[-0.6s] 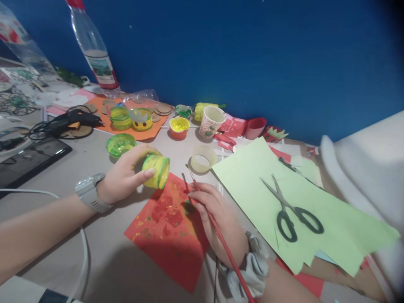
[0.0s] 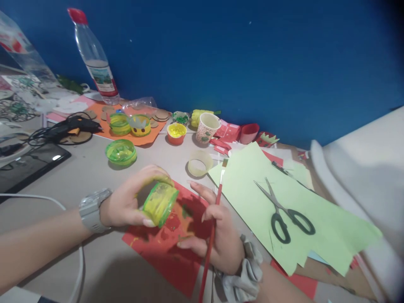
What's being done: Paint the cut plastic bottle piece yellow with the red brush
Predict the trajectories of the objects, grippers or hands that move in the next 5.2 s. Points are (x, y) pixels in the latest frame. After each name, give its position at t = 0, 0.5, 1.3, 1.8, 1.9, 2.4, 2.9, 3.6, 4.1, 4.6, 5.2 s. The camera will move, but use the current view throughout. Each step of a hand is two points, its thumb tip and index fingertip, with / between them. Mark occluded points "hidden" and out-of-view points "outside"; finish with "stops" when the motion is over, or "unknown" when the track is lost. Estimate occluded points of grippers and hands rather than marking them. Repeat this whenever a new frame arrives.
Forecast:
yellow and green cut plastic bottle piece: (160, 204) (168, 211) (176, 200) (154, 162) (154, 164) (164, 173) (165, 171) (161, 172) hidden hidden (148, 162)
long red paintbrush: (213, 229) (201, 232) (206, 225) (222, 226) (220, 228) (210, 236) (213, 229) (207, 236) (209, 230) (204, 233) (228, 222)
left hand: (159, 228)/(171, 187) (173, 213)/(179, 197) (176, 217)/(178, 181) (146, 149)/(158, 159) (143, 146)/(160, 160) (168, 168)/(169, 162) (172, 185)/(165, 157) (163, 162)/(159, 169) unknown
right hand: (177, 242)/(197, 227) (173, 228)/(184, 235) (178, 226)/(198, 202) (210, 216)/(198, 204) (209, 222)/(195, 207) (199, 234)/(183, 223) (206, 227)/(193, 218) (193, 220)/(183, 217) (195, 215)/(185, 211) (194, 218)/(184, 214) (214, 212)/(201, 202)

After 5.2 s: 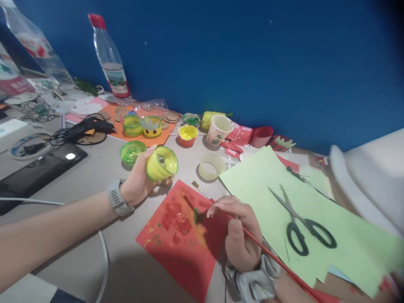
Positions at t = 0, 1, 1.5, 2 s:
yellow and green cut plastic bottle piece: (162, 165) (147, 161) stops
long red paintbrush: (247, 232) (283, 168) (269, 183) (256, 197)
left hand: (160, 148)/(170, 160) (152, 156)/(162, 157) (149, 152)/(161, 158) (145, 152)/(151, 161)
right hand: (231, 220)/(218, 209) (200, 145)/(189, 162) unknown

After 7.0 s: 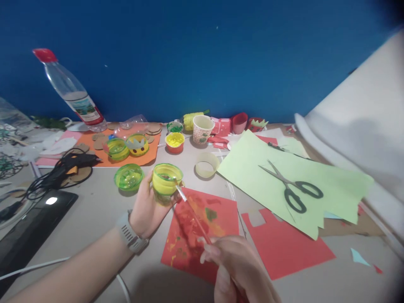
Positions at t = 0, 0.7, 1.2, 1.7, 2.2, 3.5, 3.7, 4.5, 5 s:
yellow and green cut plastic bottle piece: (167, 180) (167, 180) (166, 180) (166, 180) (166, 180) (164, 180) (164, 180) (162, 179) (159, 179)
long red paintbrush: (211, 246) (214, 249) (214, 247) (221, 244) (214, 246) (220, 244) (211, 245) (216, 245) (215, 246)
right hand: (220, 254)/(207, 251) (224, 257)/(210, 252) (221, 257)/(210, 250) (226, 254)/(215, 248) (224, 255)/(214, 249) (223, 254)/(218, 247) (221, 255)/(211, 250) (219, 253)/(210, 246) (222, 255)/(216, 249)

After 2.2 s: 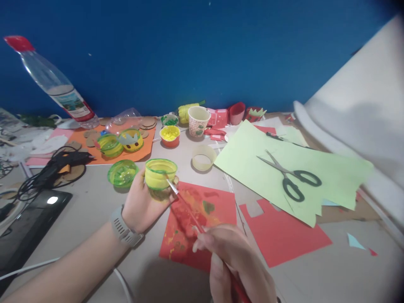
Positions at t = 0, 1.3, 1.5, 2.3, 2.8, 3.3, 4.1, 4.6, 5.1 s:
yellow and green cut plastic bottle piece: (160, 175) (158, 175) (158, 175) (157, 174) (153, 174) (148, 173) (149, 174) stops
long red paintbrush: (208, 240) (215, 238) (205, 239) (210, 239) (209, 240) (193, 238) (199, 236) (204, 233) (235, 219)
right hand: (219, 248)/(208, 243) (218, 248)/(212, 241) (216, 249)/(205, 245) (214, 246)/(204, 240) (217, 248)/(209, 243) (201, 248)/(188, 248) (209, 247)/(196, 242) (208, 246)/(197, 238) (245, 215)/(236, 214)

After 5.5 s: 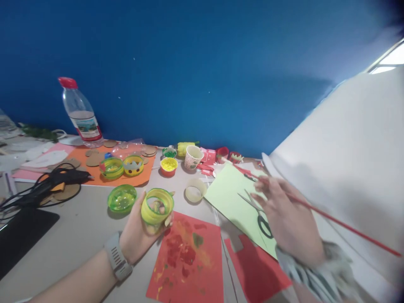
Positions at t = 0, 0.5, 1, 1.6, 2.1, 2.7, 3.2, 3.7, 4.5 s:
long red paintbrush: (300, 202) (209, 137) (242, 133) (221, 146) (229, 151) (207, 269) (212, 265) (217, 267) (185, 140)
right hand: (264, 176)/(254, 180) (195, 139)/(197, 135) (217, 138)/(218, 138) (203, 150)/(204, 146) (210, 149)/(208, 152) (210, 276)/(206, 270) (210, 268)/(208, 257) (209, 268)/(207, 257) (170, 146)/(173, 142)

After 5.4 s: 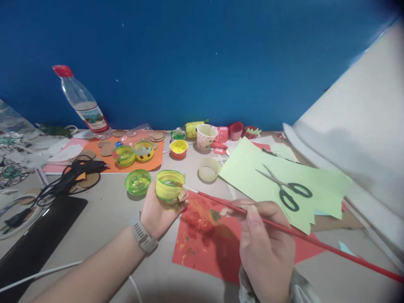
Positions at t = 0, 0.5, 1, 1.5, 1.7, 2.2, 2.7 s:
yellow and green cut plastic bottle piece: (170, 186) (170, 186) (168, 186) (167, 186) (167, 186) (162, 189) hidden
long red paintbrush: (275, 225) (272, 224) (272, 224) (272, 229) (276, 226) (275, 228) (294, 216)
left hand: (167, 178)/(177, 184) (167, 178)/(181, 180) (168, 179)/(181, 181) (169, 181)/(181, 183) (169, 180)/(175, 186) (174, 190)/(169, 192) unknown
right hand: (246, 206)/(242, 214) (248, 207)/(243, 213) (245, 208)/(243, 213) (249, 210)/(243, 214) (248, 211)/(245, 213) (254, 215)/(254, 218) (290, 203)/(281, 211)

